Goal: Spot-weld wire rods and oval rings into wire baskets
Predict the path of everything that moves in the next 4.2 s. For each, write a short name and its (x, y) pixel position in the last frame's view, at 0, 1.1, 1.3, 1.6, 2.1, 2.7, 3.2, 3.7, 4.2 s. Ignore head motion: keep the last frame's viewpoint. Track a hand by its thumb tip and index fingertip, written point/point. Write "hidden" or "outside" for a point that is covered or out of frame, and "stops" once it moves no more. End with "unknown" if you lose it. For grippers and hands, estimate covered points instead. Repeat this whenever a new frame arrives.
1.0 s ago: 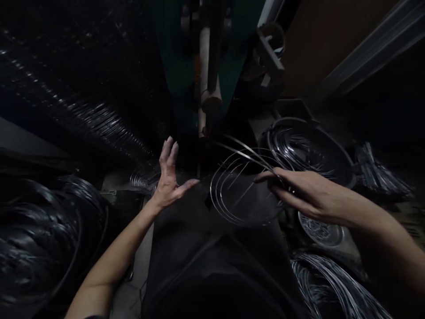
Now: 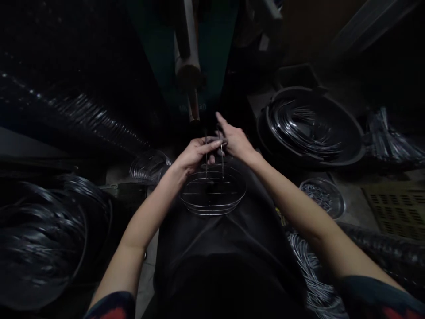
round wire basket with arched handle: (212, 188) (209, 173) (207, 154) (205, 142) (202, 138) (201, 138) (194, 140) (190, 140) (194, 151)
left hand: (222, 143)/(222, 144) (203, 183)/(185, 161) (201, 165)/(179, 142) (198, 153)/(173, 127) (195, 146)/(171, 118) (194, 143)/(168, 113) (184, 145)/(156, 118) (182, 144)/(151, 115) (183, 169)/(171, 139)
right hand: (218, 136)/(213, 123) (198, 136)/(205, 134) (194, 112)/(202, 112) (189, 98)/(200, 99) (187, 97)/(199, 98) (197, 91)/(201, 95) (186, 92)/(195, 96) (186, 96)/(191, 95) (209, 82)/(211, 87)

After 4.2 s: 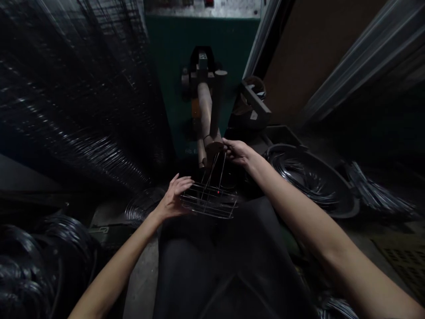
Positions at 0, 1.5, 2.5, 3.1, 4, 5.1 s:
round wire basket with arched handle: (209, 198) (228, 279) (223, 275) (224, 274) (234, 265) (213, 226)
left hand: (194, 216)/(189, 186) (201, 185)/(204, 178) (195, 171)/(199, 167) (198, 171)/(197, 169) (170, 194)/(177, 188) (195, 243)/(193, 226)
right hand: (221, 141)/(224, 144) (229, 184)/(216, 174) (221, 170)/(214, 166) (215, 170)/(215, 168) (238, 188)/(234, 185) (307, 215)/(296, 205)

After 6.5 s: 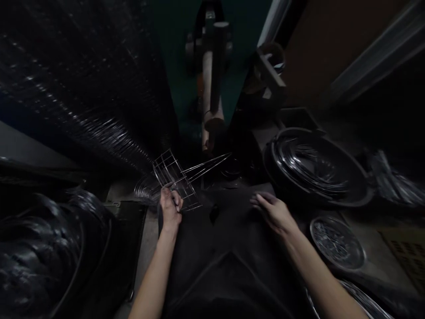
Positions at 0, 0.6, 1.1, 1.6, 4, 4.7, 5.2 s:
round wire basket with arched handle: (177, 180) (184, 178) (183, 177) (182, 177) (192, 185) (180, 183) (180, 181)
short wire rod: (254, 200) (217, 161) (215, 158) (215, 156) hidden hidden hidden
short wire rod: hidden hidden hidden hidden hidden (224, 164) (214, 156)
left hand: (167, 188)/(173, 193) (170, 186)/(179, 188) (170, 184)/(178, 184) (169, 178)/(176, 181) (199, 208)/(175, 187) (189, 210)/(170, 185) (188, 205)/(172, 181)
right hand: (256, 196)/(258, 195) (217, 163)/(220, 165) (214, 160)/(218, 162) (213, 155)/(218, 158) (349, 239)/(351, 248) (225, 164)/(226, 167) (214, 158)/(218, 161)

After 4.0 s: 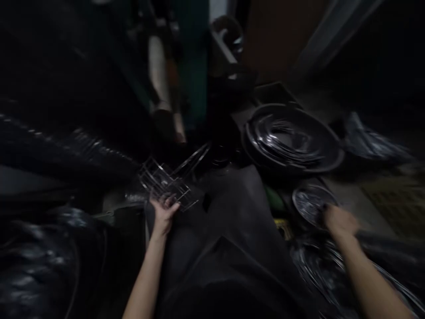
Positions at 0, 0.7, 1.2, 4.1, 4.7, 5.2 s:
round wire basket with arched handle: (169, 183) (155, 185) (151, 183) hidden hidden hidden
short wire rod: hidden (186, 157) (175, 152) hidden hidden hidden
left hand: (177, 204)/(153, 189) (167, 209)/(146, 188) (164, 204)/(148, 184) unknown
right hand: (317, 200)/(319, 207) (185, 158)/(191, 160) (174, 154)/(182, 156) (269, 158)/(269, 157) (276, 142)/(280, 139) (300, 110)/(301, 110)

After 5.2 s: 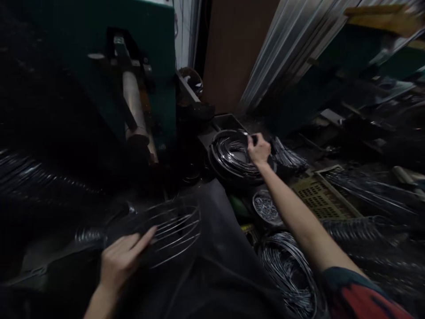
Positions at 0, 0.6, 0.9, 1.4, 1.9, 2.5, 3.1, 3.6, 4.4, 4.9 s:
round wire basket: hidden (181, 238) (179, 238) (179, 237) (177, 231) (166, 195) (160, 179) (161, 180) (154, 182) (148, 181)
pair of curved handle wires: (238, 136) (190, 177) (179, 177) (182, 186) (175, 190) (163, 166) (157, 166) (160, 168) (154, 170) hidden
right hand: (249, 137)/(250, 137) (190, 147)/(193, 149) (172, 191)/(178, 192) (167, 199)/(174, 203) (167, 196)/(171, 199) (150, 154)/(158, 160) (145, 143)/(154, 147) (153, 142)/(157, 147) (147, 137)/(151, 140) unknown

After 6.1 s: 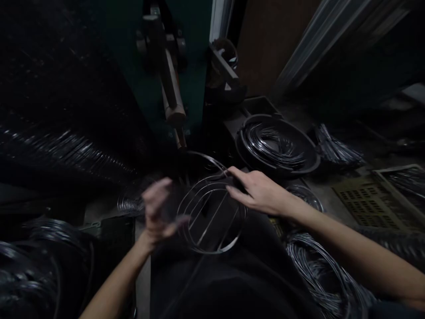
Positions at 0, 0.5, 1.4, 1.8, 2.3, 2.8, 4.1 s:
round wire basket: (212, 213) (207, 218) (205, 207) (207, 203) (202, 175) (197, 165) (193, 165)
pair of curved handle wires: (206, 158) (199, 171) (208, 167) (205, 166) (195, 139) (192, 140) (192, 145)
left hand: (194, 218)/(179, 198) (209, 184)/(215, 178) (200, 163)/(201, 162) (203, 218)/(199, 202) (195, 185)/(174, 164) (191, 174)/(168, 150) (185, 171)/(158, 144)
right hand: (226, 189)/(223, 184) (194, 163)/(190, 163) (209, 206)/(207, 209) (201, 188)/(201, 184) (186, 144)/(191, 143) (179, 134)/(188, 133) (183, 126)/(187, 127)

